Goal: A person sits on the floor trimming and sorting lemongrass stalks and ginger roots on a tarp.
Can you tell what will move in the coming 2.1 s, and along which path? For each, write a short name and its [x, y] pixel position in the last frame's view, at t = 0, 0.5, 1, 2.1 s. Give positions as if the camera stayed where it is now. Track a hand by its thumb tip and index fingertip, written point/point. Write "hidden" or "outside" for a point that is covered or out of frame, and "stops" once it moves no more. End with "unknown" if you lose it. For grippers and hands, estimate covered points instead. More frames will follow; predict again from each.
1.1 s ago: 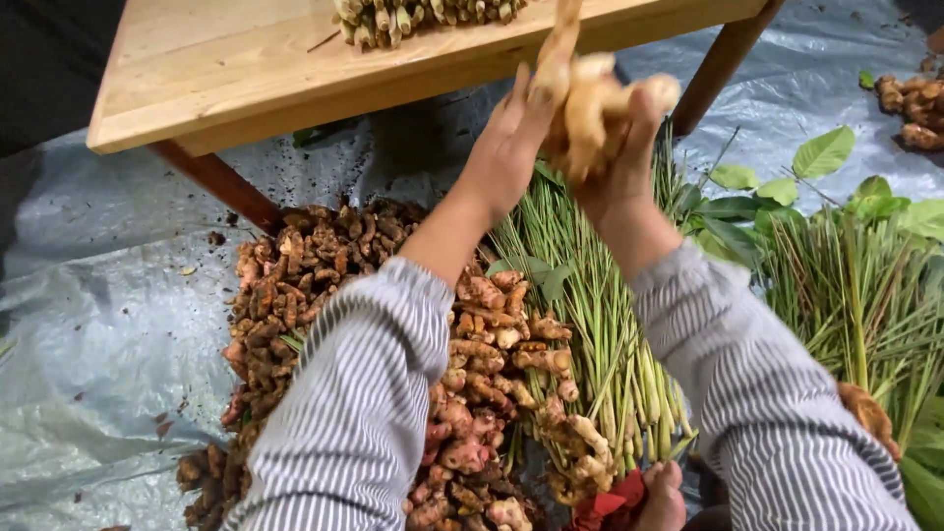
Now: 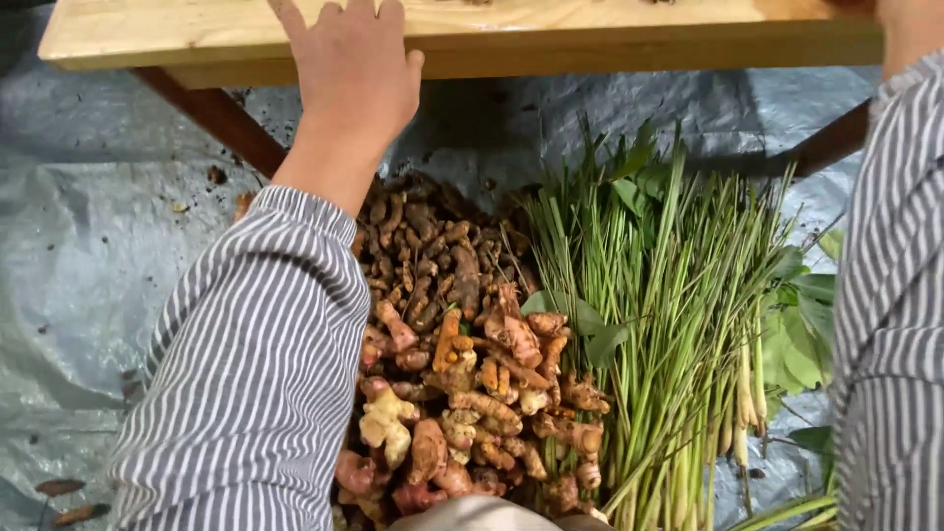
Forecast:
left hand: [410, 47]/[382, 18] [412, 50]/[377, 28] [408, 75]/[374, 47] [396, 68]/outside

